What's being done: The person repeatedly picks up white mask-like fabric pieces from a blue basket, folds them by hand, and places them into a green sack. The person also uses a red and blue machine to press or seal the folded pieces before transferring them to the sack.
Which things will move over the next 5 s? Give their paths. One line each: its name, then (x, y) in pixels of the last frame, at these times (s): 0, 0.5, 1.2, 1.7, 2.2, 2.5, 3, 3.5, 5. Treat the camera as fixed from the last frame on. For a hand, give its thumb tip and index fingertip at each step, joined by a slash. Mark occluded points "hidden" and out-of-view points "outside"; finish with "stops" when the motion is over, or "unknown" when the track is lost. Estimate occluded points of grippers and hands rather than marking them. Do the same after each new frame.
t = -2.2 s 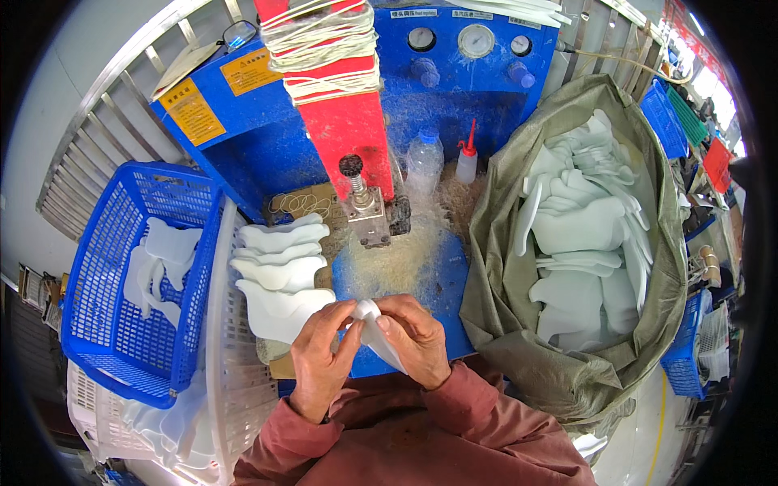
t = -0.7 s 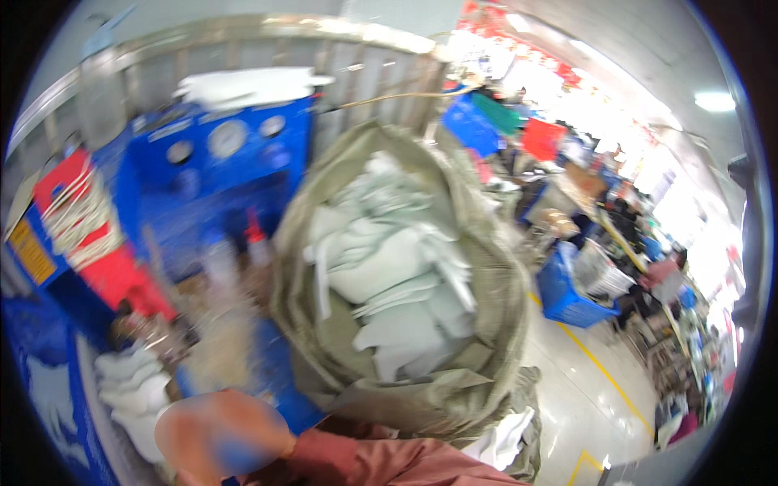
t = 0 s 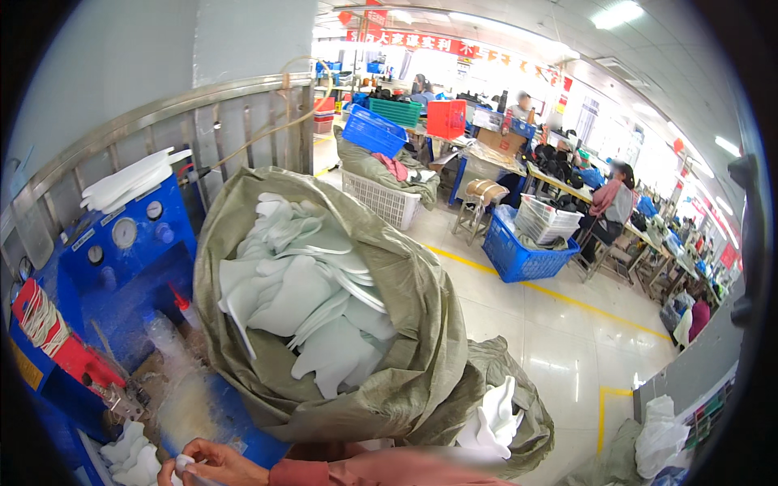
white foam piece with padded edge: (185, 469) (205, 468) (227, 466) (240, 477) (230, 482) outside outside outside outside
left hand: (188, 473)/(174, 461) (211, 474)/(188, 453) outside/(232, 485) outside/(225, 470) outside/(194, 482) unknown
right hand: (188, 464)/(183, 459) (208, 462)/(205, 455) (231, 458)/(222, 443) (241, 474)/(235, 462) (220, 469)/(214, 461) (182, 468)/(176, 459) (199, 482)/(200, 481) (216, 485)/(224, 483) outside

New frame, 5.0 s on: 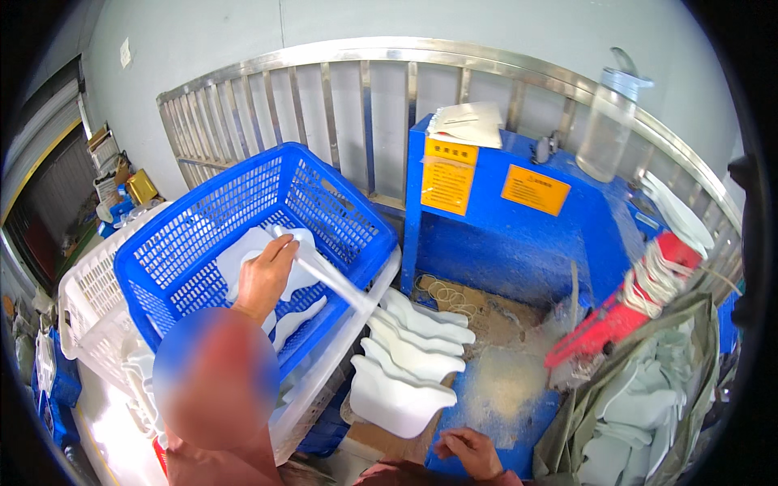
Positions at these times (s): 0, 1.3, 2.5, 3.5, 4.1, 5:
wide white foam piece: (331, 277) (488, 438) (477, 444) (499, 440) (496, 434) (503, 416)
narrow curved white foam strip: (326, 270) (492, 427) (475, 439) (477, 427) (490, 413) (474, 390)
left hand: (288, 260)/(293, 247) (444, 439)/(450, 423) (473, 440)/(457, 406) (497, 449)/(500, 430) (488, 425)/(488, 415) (473, 400)/(475, 392)
right hand: (449, 438)/(441, 439) (507, 456)/(512, 433) (486, 469)/(488, 450) (497, 450)/(491, 445) (512, 433)/(503, 420) (523, 412)/(515, 399)

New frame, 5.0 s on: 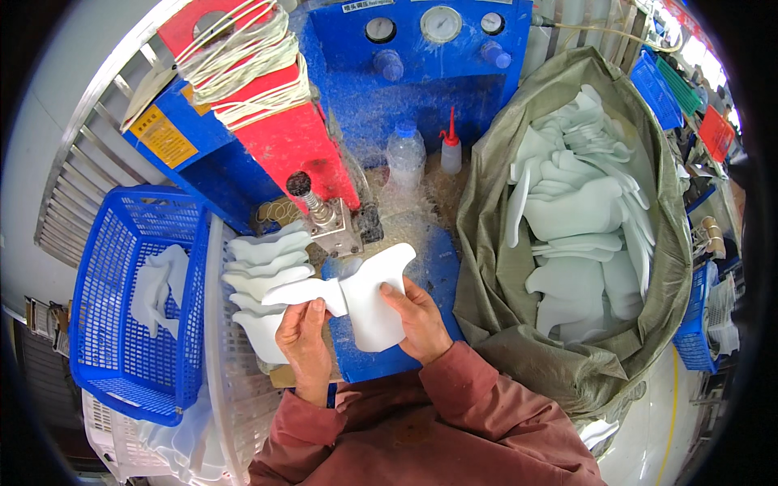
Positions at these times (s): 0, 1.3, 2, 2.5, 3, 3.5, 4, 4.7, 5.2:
wide white foam piece: (374, 300) (376, 303) (372, 302) (344, 320) (317, 322) (311, 322) (322, 312) (346, 295) (363, 291)
narrow curved white foam strip: (310, 293) (270, 297) (303, 349) (332, 377) (307, 381) (303, 383) (311, 374) (328, 358) (344, 353)
left hand: (313, 304)/(315, 294) (260, 311)/(261, 298) (286, 334)/(286, 320) (286, 331)/(300, 318) (274, 337)/(275, 322) (268, 337)/(270, 322) (275, 325)/(280, 311) (298, 306)/(304, 293) (317, 298)/(322, 285)
right hand: (386, 288)/(372, 277) (410, 285)/(401, 272) (419, 284)/(411, 271) (387, 295)/(377, 283) (371, 293)/(366, 277) (363, 293)/(354, 276) (376, 284)/(365, 268) (402, 269)/(391, 257) (422, 264)/(412, 254)

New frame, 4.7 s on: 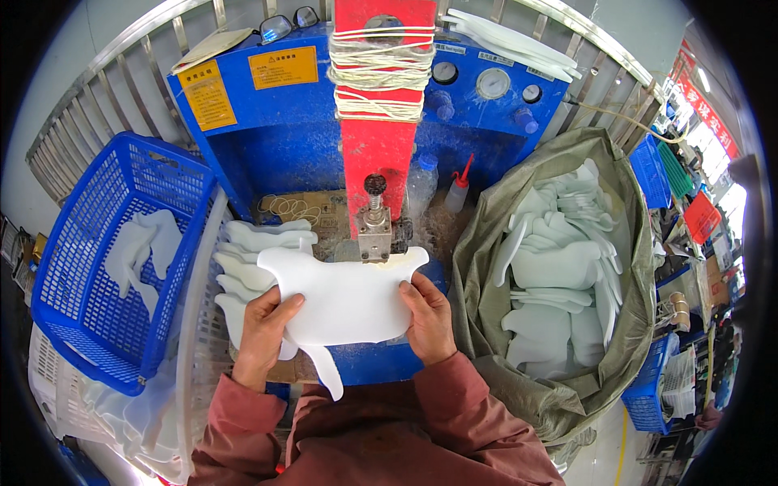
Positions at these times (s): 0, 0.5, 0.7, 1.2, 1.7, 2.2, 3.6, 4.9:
wide white foam piece: (346, 299) (364, 298) (371, 296) (388, 295) (397, 297) (367, 287) (400, 303) (435, 324)
narrow curved white foam strip: (317, 356) (335, 353) (341, 352) (356, 345) (364, 349) (337, 335) (368, 355) (401, 371)
left hand: (299, 300)/(305, 289) (320, 295)/(325, 284) (325, 293)/(332, 283) (345, 287)/(351, 280) (353, 293)/(358, 284) (325, 275)/(331, 267) (358, 295)/(365, 289) (398, 317)/(402, 315)
right hand: (404, 285)/(395, 272) (422, 284)/(415, 274) (430, 285)/(422, 273) (447, 284)/(440, 272) (455, 288)/(446, 275) (429, 271)/(418, 258) (460, 296)/(451, 282) (488, 318)/(482, 304)

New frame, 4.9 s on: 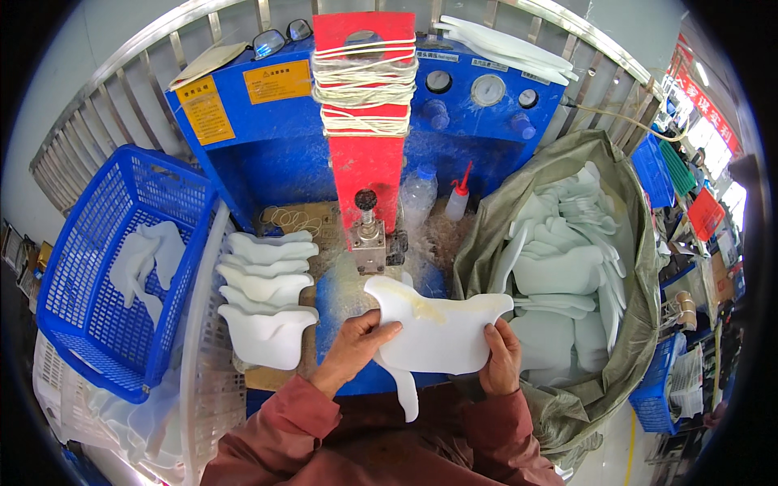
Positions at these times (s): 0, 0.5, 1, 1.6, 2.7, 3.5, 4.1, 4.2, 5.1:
wide white foam piece: (436, 333) (390, 360) (378, 379) stops
narrow curved white foam strip: (401, 380) (359, 408) (262, 403) (323, 377) (390, 362) (380, 404) (378, 368) stops
left hand: (398, 327)/(402, 325) (346, 364)/(347, 360) (253, 394)/(253, 375) (317, 372)/(297, 330) (343, 379)/(353, 358) (318, 390)/(319, 366) (321, 362)/(320, 351) stops
right hand: (489, 327)/(482, 313) (445, 354)/(436, 340) (415, 369)/(422, 359) (386, 392)/(383, 375) (387, 400)/(383, 374) (399, 422)/(381, 394) (393, 383)/(373, 364) (391, 385)/(373, 365) (389, 388)/(373, 364)

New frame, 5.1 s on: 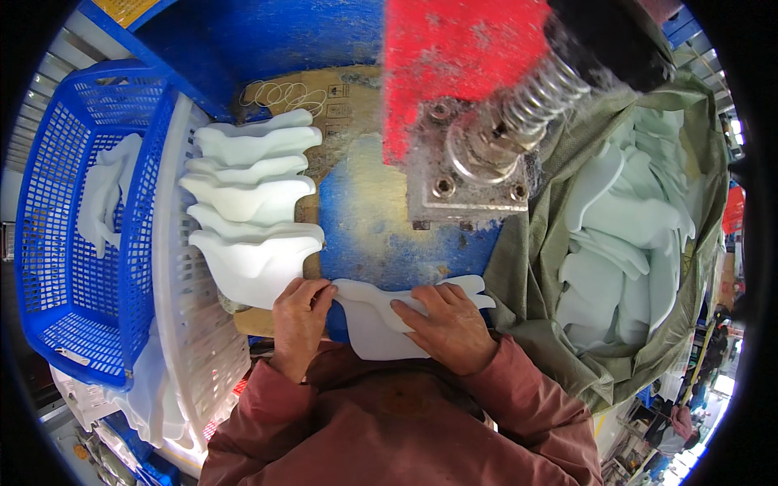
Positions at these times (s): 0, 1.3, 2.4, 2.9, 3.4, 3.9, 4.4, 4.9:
left hand: (330, 290)/(327, 284) (381, 305)/(382, 293) (384, 310)/(385, 299) (428, 314)/(432, 300) (428, 314)/(432, 299) (428, 314)/(432, 299) (428, 313)/(432, 298) (436, 313)/(438, 302)
right hand: (415, 333)/(398, 305) (461, 309)/(459, 296) (453, 297)/(444, 284) (479, 298)/(478, 288) (476, 291)/(479, 284) (476, 287)/(477, 281) (475, 285)/(480, 280) (479, 280)/(487, 277)

